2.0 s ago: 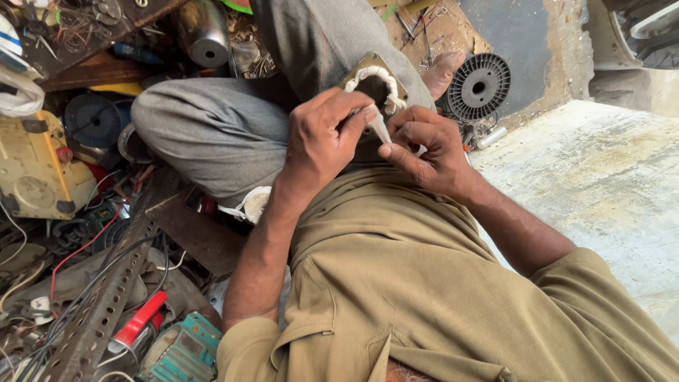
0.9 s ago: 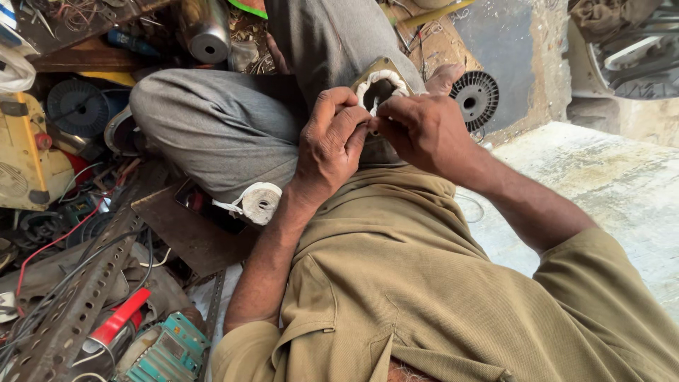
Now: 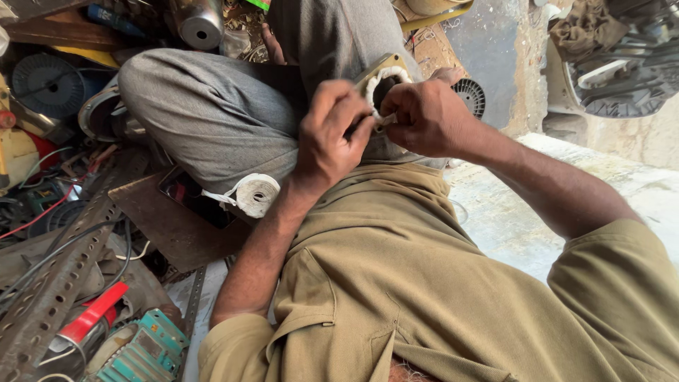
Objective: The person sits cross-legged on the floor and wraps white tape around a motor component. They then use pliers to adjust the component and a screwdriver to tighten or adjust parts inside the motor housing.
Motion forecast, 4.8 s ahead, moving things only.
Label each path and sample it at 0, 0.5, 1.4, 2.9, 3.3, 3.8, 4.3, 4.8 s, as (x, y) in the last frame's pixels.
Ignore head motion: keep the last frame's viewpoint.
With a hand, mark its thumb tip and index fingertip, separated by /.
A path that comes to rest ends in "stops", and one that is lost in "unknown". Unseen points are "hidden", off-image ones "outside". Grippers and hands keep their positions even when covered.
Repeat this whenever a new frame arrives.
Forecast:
square metal motor stator with white-wrapped coils: (387, 89) (386, 91) (383, 94) (377, 103) (383, 92) (376, 100) (373, 102) (379, 101)
strip of white cloth tape: (383, 120) (381, 123) (380, 130) (399, 102) (393, 139) (381, 129) (376, 120) (399, 136)
left hand: (373, 119)/(367, 108) (371, 126)/(369, 120) (364, 122)/(358, 124) (412, 195)/(403, 183) (400, 113)/(407, 93) (378, 125)/(385, 103) (373, 111)/(373, 110) (392, 147)/(393, 139)
right hand: (393, 133)/(391, 117) (395, 124)/(388, 114) (384, 114)/(372, 117) (385, 175)/(380, 144) (448, 133)/(420, 143) (389, 135)/(395, 127) (386, 132)/(392, 125) (399, 144)/(404, 126)

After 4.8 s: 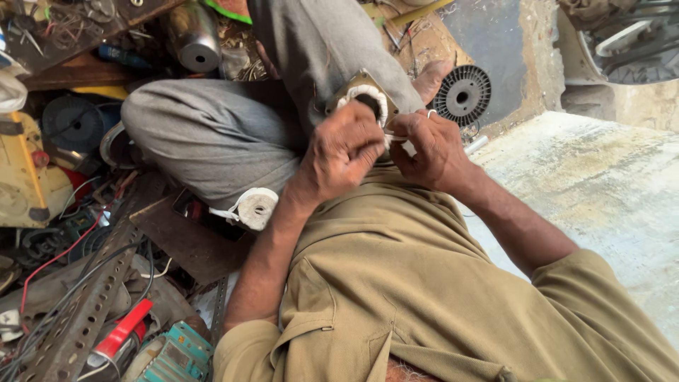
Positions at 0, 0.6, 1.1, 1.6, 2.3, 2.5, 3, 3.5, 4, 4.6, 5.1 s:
square metal motor stator with white-wrapped coils: (364, 104) (363, 97) (361, 94) (360, 87) (364, 102) (362, 106) (362, 106) (362, 104) (364, 95) (358, 103) (359, 98)
strip of white cloth tape: (390, 136) (374, 137) (384, 138) (377, 111) (374, 135) (376, 136) (369, 137) (384, 134) (391, 132) (399, 129) (395, 127)
left hand: (381, 149)/(380, 140) (369, 137)/(369, 133) (377, 150)/(387, 144) (364, 118)/(376, 100) (359, 125)/(359, 119) (364, 131)/(359, 130) (364, 114)/(360, 108) (369, 141)/(369, 140) (393, 126)/(390, 116) (376, 133)/(384, 121) (374, 123)/(377, 113)
right hand: (392, 143)/(393, 125) (386, 132)/(378, 121) (385, 136)/(381, 131) (380, 125)/(376, 113) (383, 149)/(385, 143) (379, 145)/(383, 133) (381, 152)/(376, 142) (391, 139)/(390, 135) (385, 132)/(383, 131) (379, 131)/(384, 128) (376, 129)/(374, 121)

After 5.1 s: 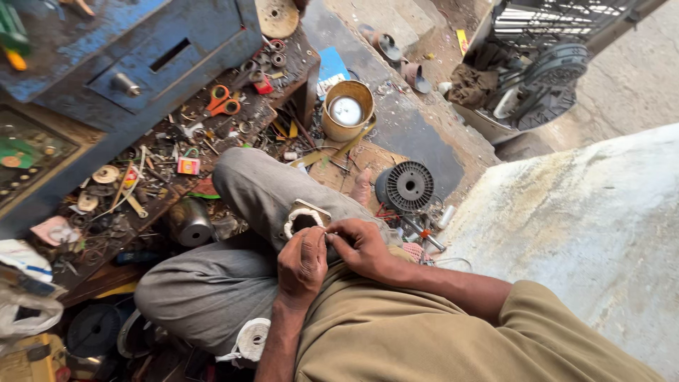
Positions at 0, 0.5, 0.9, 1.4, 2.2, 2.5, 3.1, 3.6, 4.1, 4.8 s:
square metal motor stator with white-wrapped coils: (306, 221) (304, 219) (303, 219) (308, 224) (311, 224) (307, 225) (305, 228) (330, 243) (337, 251) (335, 249)
strip of white cloth tape: (325, 230) (319, 233) (311, 244) (301, 259) (305, 252) (308, 254) (296, 266) (296, 266) hidden hidden
left hand: (322, 234)/(318, 226) (320, 237)/(310, 222) (328, 245)/(325, 233) (306, 231)/(301, 224) (314, 232)/(309, 224) (303, 230)/(301, 223) (297, 228)/(286, 205) (322, 247)/(302, 229) (332, 258)/(309, 238) (327, 255)/(312, 235)
right hand: (331, 237)/(328, 232) (330, 233)/(325, 234) (330, 238)/(328, 241) (338, 249)/(341, 231) (339, 269)/(344, 262) (341, 257)/(359, 252) (319, 236)/(316, 208) (341, 243)/(332, 219) (356, 251)/(343, 225) (351, 252)/(327, 225)

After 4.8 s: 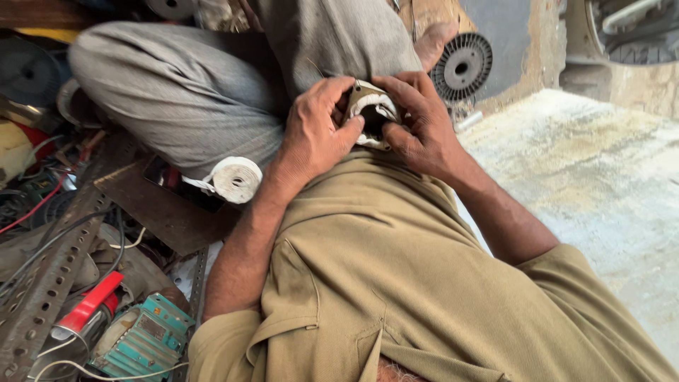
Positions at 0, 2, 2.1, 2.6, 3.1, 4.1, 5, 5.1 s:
square metal motor stator with white-wrapped coils: (372, 116) (367, 96) (368, 97) (366, 101) (376, 112) (370, 112) (365, 103) (365, 101)
orange-handled scissors: hidden hidden outside outside (448, 153) (422, 151) (407, 150) (407, 147)
strip of white cloth tape: hidden (415, 101) (425, 99) (428, 125) (447, 155) (411, 152) hidden hidden
left hand: (359, 119)/(351, 82) (381, 137)/(394, 125) (376, 142)/(391, 128) (364, 145)/(389, 129) (381, 132)/(401, 126) (380, 133)/(405, 118) (381, 130)/(403, 123) (383, 130)/(401, 125)

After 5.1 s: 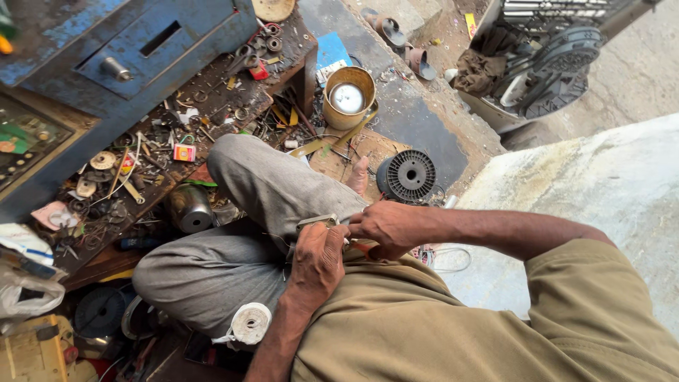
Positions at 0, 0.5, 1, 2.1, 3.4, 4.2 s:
square metal motor stator with white-wrapped coils: (317, 227) (317, 227) (316, 227) (317, 232) (315, 244) (322, 236)
orange-handled scissors: (360, 244) (354, 236) (356, 246) (364, 250) (389, 195) (384, 244)
left hand: (338, 240)/(344, 231) (341, 235)/(345, 233) (343, 238)/(346, 237) (352, 243)/(353, 242) (297, 228)/(293, 220) (339, 241)/(334, 238)
right hand: (372, 257)/(343, 237) (369, 252)/(348, 237) (368, 252)/(347, 234) (373, 254)/(357, 239) (402, 209)/(382, 186) (398, 260)/(373, 236)

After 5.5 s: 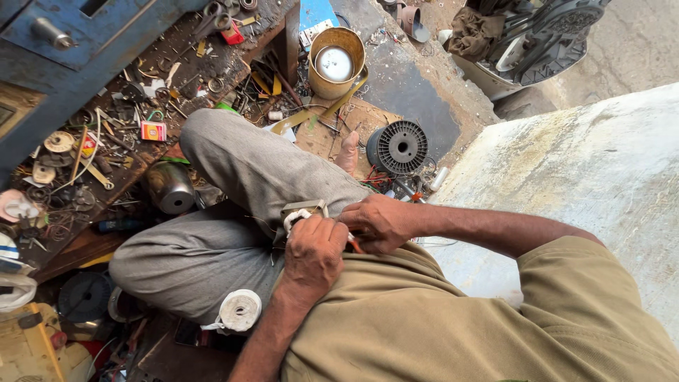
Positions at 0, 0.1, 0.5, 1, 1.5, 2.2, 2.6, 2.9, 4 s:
square metal motor stator with white-wrapped coils: (304, 218) (305, 217) (305, 215) (305, 215) (305, 216) (305, 215) (303, 214) (308, 225) (318, 233)
orange-handled scissors: (353, 241) (354, 244) (353, 241) (354, 241) (353, 239) (352, 235) (351, 231) (362, 228) (396, 226)
strip of white cloth tape: (349, 236) (352, 236) (352, 234) (352, 235) (352, 234) (349, 230) (345, 225) (350, 217) (314, 200)
left hand: (338, 239)/(337, 242) (339, 238)/(339, 241) (337, 233)/(337, 238) (339, 233)/(338, 238) (337, 232)/(338, 237) (337, 227)/(338, 231) (333, 225)/(339, 217) (307, 237)/(280, 199) (324, 210)/(317, 190)
right hand: (361, 247)/(348, 230) (364, 247)/(346, 228) (363, 243)/(343, 225) (363, 244)/(346, 226) (359, 244)/(344, 225) (363, 242)/(344, 225) (359, 236)/(338, 222) (383, 243)/(345, 218) (403, 235)/(375, 217)

